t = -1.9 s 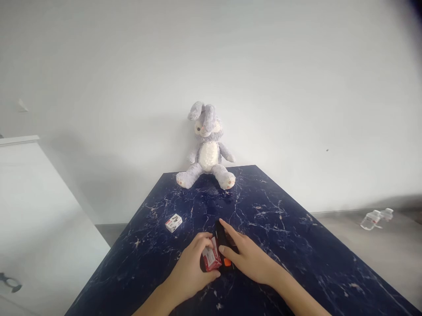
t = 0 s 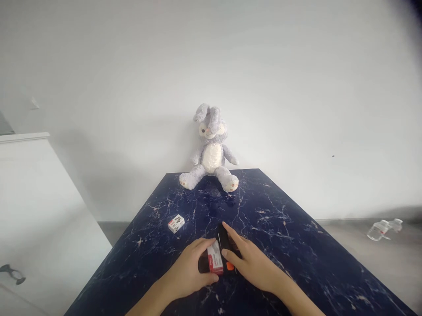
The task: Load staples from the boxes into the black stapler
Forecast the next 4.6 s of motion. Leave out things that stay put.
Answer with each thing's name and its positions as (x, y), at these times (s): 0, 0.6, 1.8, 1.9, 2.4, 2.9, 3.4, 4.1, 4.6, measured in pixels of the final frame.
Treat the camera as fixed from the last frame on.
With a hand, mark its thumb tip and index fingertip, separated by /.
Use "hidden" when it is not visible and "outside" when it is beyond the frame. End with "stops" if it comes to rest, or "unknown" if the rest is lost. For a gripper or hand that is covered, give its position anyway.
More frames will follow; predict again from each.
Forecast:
black stapler with orange button: (226, 248) (226, 248) (264, 213) (268, 211) (269, 204) (279, 203) (278, 203) (278, 212) (279, 211)
red and white staple box: (215, 255) (215, 258) (253, 216) (257, 214) (260, 209) (271, 211) stops
small white staple box: (176, 224) (176, 224) (176, 224) (176, 224) (176, 224) (176, 224) (176, 224) (184, 220) (197, 222)
left hand: (217, 279)/(217, 239) (213, 281)/(217, 238) (259, 231)/(252, 206) (263, 228)/(255, 204) (268, 224)/(261, 200) (278, 228)/(268, 198) (241, 225)/(247, 216) (179, 227)/(181, 217) (194, 230)/(198, 219)
right hand: (227, 248)/(225, 222) (227, 248)/(225, 221) (263, 216)/(263, 207) (266, 213)/(267, 205) (268, 206)/(269, 200) (277, 204)/(275, 201) (287, 203)/(284, 198) (246, 225)/(239, 226) (293, 208)/(290, 206)

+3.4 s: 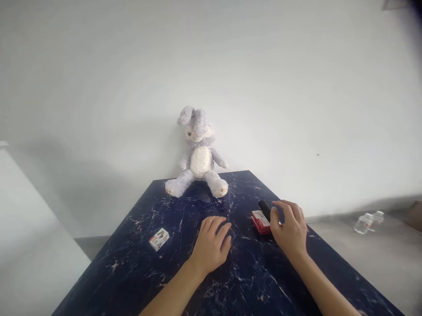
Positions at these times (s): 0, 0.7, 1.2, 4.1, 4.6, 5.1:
black stapler with orange button: (266, 211) (267, 221) (270, 217) stops
small white staple box: (159, 239) (168, 236) (182, 237) (252, 211) stops
left hand: (229, 239)/(235, 227) (161, 246)/(165, 233) (178, 248)/(183, 234) unknown
right hand: (276, 210)/(273, 204) (234, 238)/(227, 240) (283, 213)/(281, 211) unknown

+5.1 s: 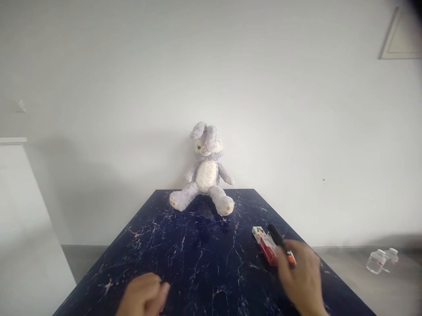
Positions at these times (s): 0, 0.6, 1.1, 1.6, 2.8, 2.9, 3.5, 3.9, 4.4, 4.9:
black stapler with orange button: (280, 244) (252, 242) (155, 259) (148, 253) (149, 256) (148, 256) (151, 250) stops
red and white staple box: (270, 247) (247, 251) (139, 265) (135, 261) (125, 256) (123, 257) (124, 256) stops
red and white staple box: (268, 254) (246, 258) (136, 277) (133, 276) (137, 257) (137, 257) (137, 255) (128, 259) (114, 285) (105, 294)
red and white staple box: (267, 259) (245, 265) (129, 285) hidden (125, 259) stops
small white staple box: (258, 233) (237, 235) (154, 239) (149, 236) stops
left hand: (167, 287)/(156, 313) (149, 277)/(130, 290) (133, 255)/(130, 269) (133, 265)/(139, 252) (125, 256)/(128, 254) (130, 257)/(134, 251) (139, 265)/(142, 253) (133, 263)/(139, 255) (122, 269)/(116, 282) (136, 262)/(138, 255)
right hand: (279, 249)/(283, 244) (254, 242)/(253, 243) (161, 246)/(159, 255) (160, 230)/(155, 241) (157, 236)/(154, 242) (157, 236)/(154, 245) (164, 229)/(159, 230) (172, 226)/(162, 235) (174, 224)/(163, 234) (177, 224)/(166, 234)

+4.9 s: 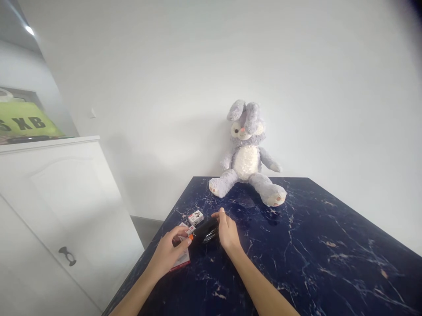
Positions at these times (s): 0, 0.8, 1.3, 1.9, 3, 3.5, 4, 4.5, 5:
red and white staple box: (179, 229) (177, 229) (175, 229) (183, 227) (205, 251) (211, 262) (215, 269) (209, 260) (208, 261)
silver strip of staples: hidden hidden (225, 227) (237, 213) (230, 241) (224, 249) (226, 243) (221, 250) (220, 251)
left hand: (190, 238)/(190, 233) (175, 230)/(179, 230) (173, 233)/(175, 221) (181, 227)/(182, 221) (199, 251)/(204, 240) (207, 263)/(214, 251) (208, 263)/(215, 262) (201, 254)/(206, 250) (200, 256)/(207, 256)
right hand: (223, 208)/(212, 217) (232, 234)/(219, 230) (231, 220)/(230, 217) (243, 213)/(241, 211) (235, 240)/(233, 243) (229, 249)/(228, 254) (231, 246)/(228, 246) (228, 252)/(222, 254) (227, 256)/(220, 258)

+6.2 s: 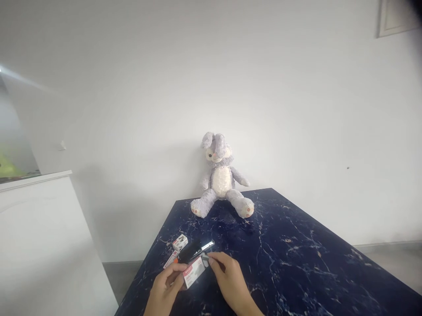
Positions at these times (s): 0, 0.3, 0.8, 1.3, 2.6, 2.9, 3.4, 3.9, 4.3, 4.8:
red and white staple box: (194, 272) (193, 272) (192, 276) (189, 276) (194, 276) (199, 273) (197, 280) (155, 249) (163, 265) (160, 261)
silver strip of staples: (204, 256) (204, 257) (205, 263) (203, 267) hidden hidden hidden hidden hidden hidden
left hand: (186, 270)/(188, 271) (185, 271)/(188, 272) (185, 271)/(189, 271) (182, 269)/(187, 270) (186, 270)/(187, 271) (196, 286)/(196, 271) (201, 301)/(196, 261) (150, 249)/(154, 245) (167, 267)/(166, 260) (163, 262)/(163, 257)
right hand: (211, 258)/(206, 258) (212, 257)/(206, 262) (212, 258)/(205, 264) (211, 262)/(203, 269) (205, 265)/(202, 268) (208, 257)/(207, 263) (201, 273)/(196, 267) (199, 268)/(196, 282) (202, 264)/(196, 280) (201, 264)/(197, 274)

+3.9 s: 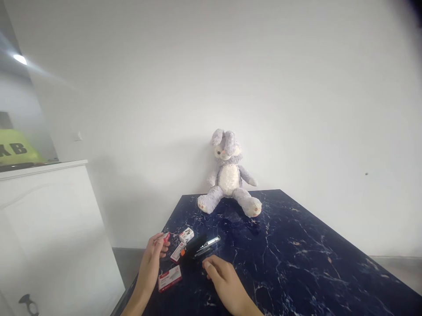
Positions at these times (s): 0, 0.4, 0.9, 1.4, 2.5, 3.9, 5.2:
black stapler with orange button: (200, 247) (200, 247) (200, 247) (197, 250) (251, 287) (249, 290) (262, 286)
red and white staple box: (164, 239) (171, 255) (168, 250) hidden (166, 254) (224, 282) (223, 285)
red and white staple box: (177, 252) (177, 252) (177, 252) (177, 252) (231, 282) (246, 272) (244, 274)
small white staple box: (187, 235) (187, 235) (187, 235) (187, 235) (187, 235) (229, 268) (227, 264)
left hand: (161, 238)/(163, 235) (175, 257)/(174, 250) (171, 252)/(171, 247) (165, 252)/(163, 249) (174, 261)/(173, 251) (219, 260)/(227, 256) (215, 261)/(217, 257)
right hand: (207, 261)/(204, 273) (210, 257)/(204, 271) (209, 257)/(205, 266) (215, 254)/(209, 246) (286, 287)/(269, 270) (273, 293)/(263, 287) (293, 275)/(300, 285)

